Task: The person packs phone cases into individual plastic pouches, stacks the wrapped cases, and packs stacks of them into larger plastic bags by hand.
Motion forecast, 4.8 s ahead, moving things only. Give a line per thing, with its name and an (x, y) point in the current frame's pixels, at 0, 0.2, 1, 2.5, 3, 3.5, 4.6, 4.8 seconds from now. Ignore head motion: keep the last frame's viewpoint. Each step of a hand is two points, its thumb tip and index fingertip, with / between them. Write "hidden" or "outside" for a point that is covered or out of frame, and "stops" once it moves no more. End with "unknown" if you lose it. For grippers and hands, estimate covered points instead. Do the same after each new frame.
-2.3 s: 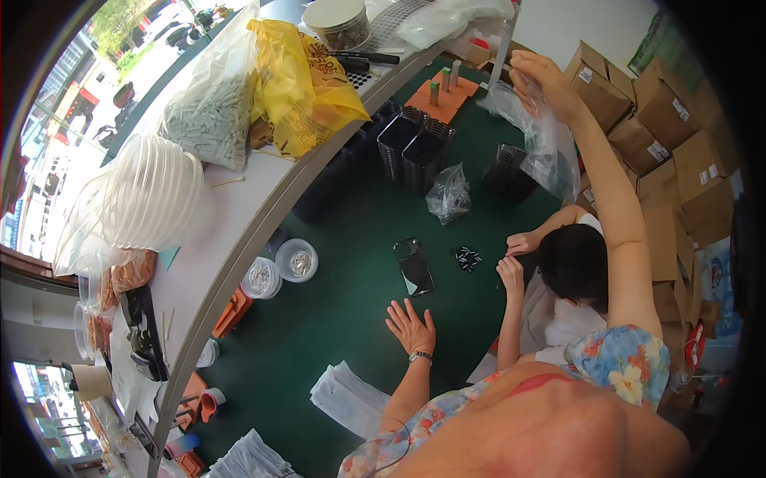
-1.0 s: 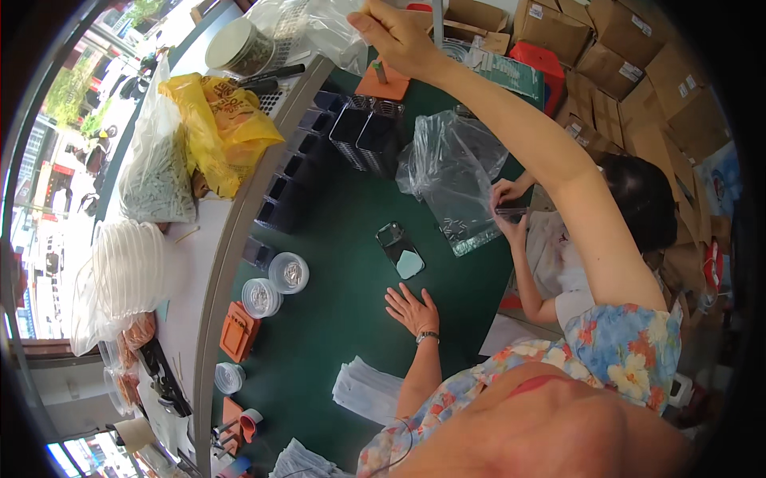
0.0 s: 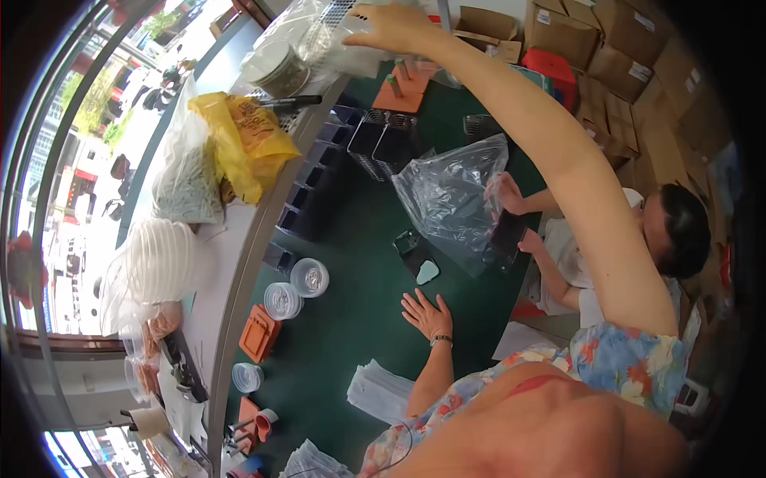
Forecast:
large clear plastic bag: (455, 201) (455, 201) (455, 201) (455, 201) (455, 201) (455, 201) (407, 371) (371, 312)
large clear plastic bag: (359, 45) (362, 49) (408, 31) (383, 65) (409, 103) (381, 340) (366, 417) (374, 418)
right hand: (352, 52)/(359, 16) (344, 48)/(348, 18) outside (461, 200)/(459, 198) (505, 233)/(504, 233) (503, 269)/(503, 260) (380, 355)/(379, 343) (339, 316)/(338, 308)

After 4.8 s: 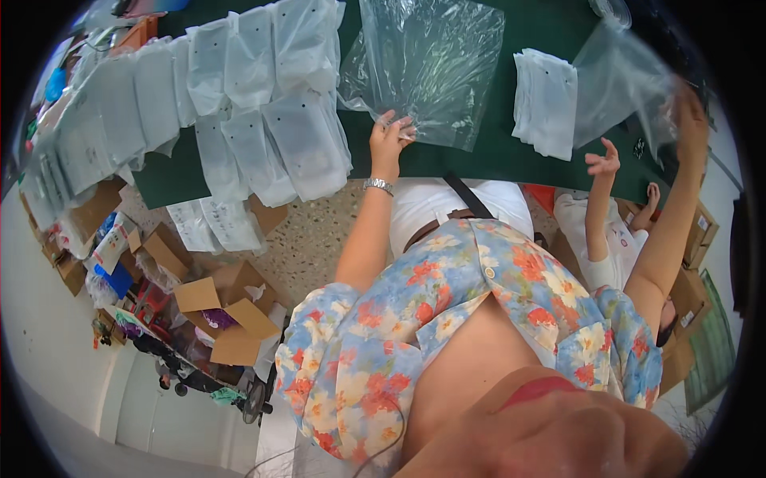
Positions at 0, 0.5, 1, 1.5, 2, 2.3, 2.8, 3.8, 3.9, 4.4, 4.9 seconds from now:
large clear plastic bag: (625, 86) hidden hidden hidden hidden (499, 6) stops
large clear plastic bag: (425, 72) (421, 83) (421, 83) (418, 83) (463, 85) (413, 98) (414, 90) (445, 84) stops
small stack of wrapped phone cases: (545, 103) (545, 103) (546, 101) (577, 87) stops
stack of wrapped phone cases: (309, 146) (309, 146) (309, 146) (309, 146) (309, 146) (309, 146) (309, 146) (318, 128) (321, 127) (338, 127) (355, 165)
left hand: (395, 121)/(391, 112) (389, 126)/(356, 115) (562, 123)/(521, 82) (500, 116)/(478, 86) (460, 114)/(469, 113) (441, 128)/(446, 121) (454, 128)/(451, 105) (323, 179)/(323, 167) (324, 172)/(324, 160) (328, 144)/(342, 134) (322, 162)/(353, 142)
right hand: (661, 89)/(654, 78) (528, 28)/(528, 1) (564, 99)/(553, 93) (617, 95)/(610, 85) (483, 97)/(470, 87) (489, 85)/(452, 70) (481, 137)/(481, 127) (332, 122)/(351, 99) (325, 120)/(345, 98) (335, 118)/(348, 100) (360, 153)/(360, 148)

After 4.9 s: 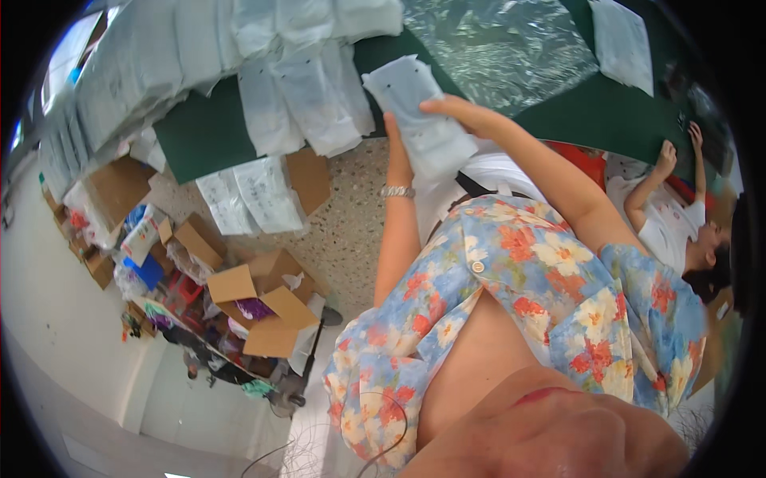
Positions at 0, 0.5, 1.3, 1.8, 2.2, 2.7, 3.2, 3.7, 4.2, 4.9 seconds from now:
large clear plastic bag: (503, 50) (503, 50) (483, 36) (516, 29) (494, 24) (489, 30) (505, 12) (526, 8) (522, 25) (522, 25)
stack of wrapped phone cases: (419, 117) (501, 121) (564, 98) (547, 90) (522, 50) (524, 25) (534, 3) (541, 1) (537, 12) (537, 12)
stack of wrapped phone cases: (323, 102) (323, 102) (323, 102) (323, 102) (323, 102) (323, 102) (323, 102) (323, 102) (323, 102) (375, 108)
left hand: (381, 116)/(410, 101) (482, 148)/(461, 117) (508, 54)/(506, 54) (492, 93)/(469, 69) (501, 81)/(493, 92) (475, 84)/(455, 63) (487, 83)/(493, 52) (535, 69)/(532, 41) (316, 137)/(314, 128) (370, 110)/(377, 101)
right hand: (423, 104)/(417, 107) (506, 148)/(486, 92) (551, 128)/(577, 66) (528, 114)/(557, 61) (508, 63)/(546, 22) (499, 42)/(537, 2) outside (550, 89)/(556, 71) (370, 69)/(381, 56) (376, 97)/(394, 86)

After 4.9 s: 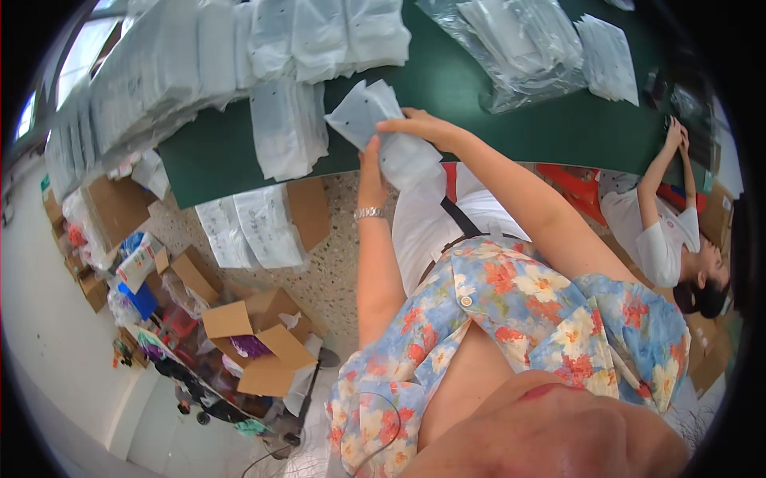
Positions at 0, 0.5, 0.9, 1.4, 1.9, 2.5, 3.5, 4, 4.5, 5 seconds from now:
large clear plastic bag: (515, 48) (515, 48) (515, 48) (506, 51) (519, 36) (512, 32) (489, 24) (496, 49) (499, 33) (512, 37)
stack of wrapped phone cases: (383, 134) (439, 141) (571, 152) (591, 158) (544, 103) (536, 73) (452, 15) (461, 27) (462, 17) (471, 25)
left hand: (376, 138)/(382, 131) (404, 147)/(420, 137) (527, 133)/(531, 134) (497, 63)/(473, 61) (497, 38)/(504, 30) (488, 54)/(460, 54) (466, 91)/(465, 88) (442, 97)/(437, 92) (480, 62)/(466, 59) (505, 103)/(499, 83)
right hand: (382, 125)/(398, 116) (435, 148)/(444, 124) (579, 169)/(558, 143) (606, 171)/(580, 150) (557, 142)/(540, 69) (516, 90)/(540, 37) (449, 48)/(496, 12) (528, 87)/(539, 82) (531, 64)/(537, 83) outside

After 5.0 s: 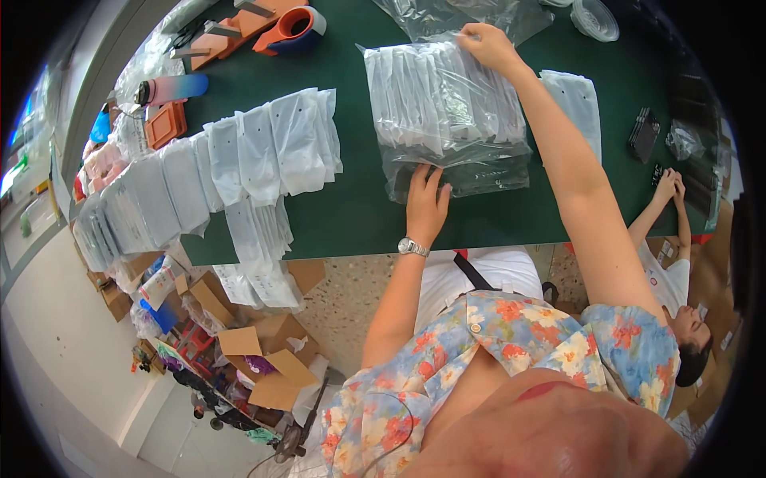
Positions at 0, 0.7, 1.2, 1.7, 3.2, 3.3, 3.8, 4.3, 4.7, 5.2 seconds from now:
large clear plastic bag: (467, 18) (388, 206) (376, 212) (379, 214) (423, 231) (469, 193) (421, 181) (400, 202) (395, 203) (414, 177)
large clear plastic bag: (449, 117) (436, 137) (484, 111) (474, 115) (474, 115) (474, 115) (474, 115) (474, 115) (474, 115) hidden
left hand: (446, 189)/(440, 168) (347, 215)/(348, 207) (324, 215)/(327, 209) (390, 129)/(389, 136) (319, 158)/(325, 137) (338, 134)/(331, 114) (372, 202)/(363, 193) (355, 215)/(352, 216) (353, 206)/(350, 205) (366, 193)/(360, 185)
right hand: (455, 41)/(455, 35) (421, 217)/(420, 209) (459, 109)/(460, 98) (464, 186)/(466, 178) (544, 231)/(526, 227) (464, 358)/(463, 349) (401, 257)/(399, 255) (433, 170)/(462, 156) (450, 176)/(457, 176) (470, 98)/(484, 88)

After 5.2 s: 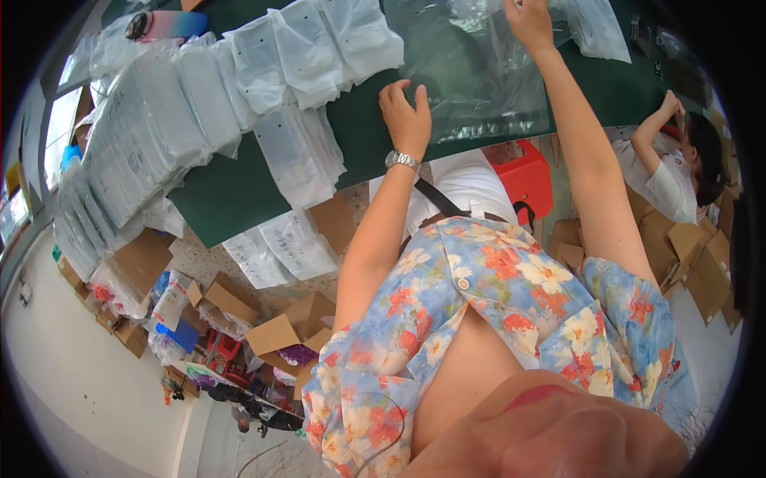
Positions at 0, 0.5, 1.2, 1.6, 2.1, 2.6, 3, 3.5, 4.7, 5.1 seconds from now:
large clear plastic bag: (473, 66) (470, 75) (473, 100) (473, 100) (467, 80) (484, 71) (484, 69) (487, 68) (500, 60) (497, 58)
stack of wrapped phone cases: (299, 153) (299, 153) (305, 155) (339, 187) (546, 192) (498, 138) (492, 114) (514, 57) (512, 55) (515, 50)
left hand: (421, 91)/(410, 86) (459, 106)/(446, 71) (280, 144)/(295, 141) (308, 188)/(333, 173) (472, 124)/(473, 114) (484, 89)/(479, 88) (442, 124)/(403, 95) (442, 125)/(434, 96) (488, 103)/(485, 102) (505, 105)/(495, 87)
right hand: outside (466, 60)/(465, 30) (295, 133)/(322, 118) (327, 193)/(352, 146) (561, 202)/(542, 181) (483, 170)/(501, 109) (468, 133)/(513, 89) (492, 38)/(538, 28) (510, 91)/(553, 64) (531, 92)/(542, 80)

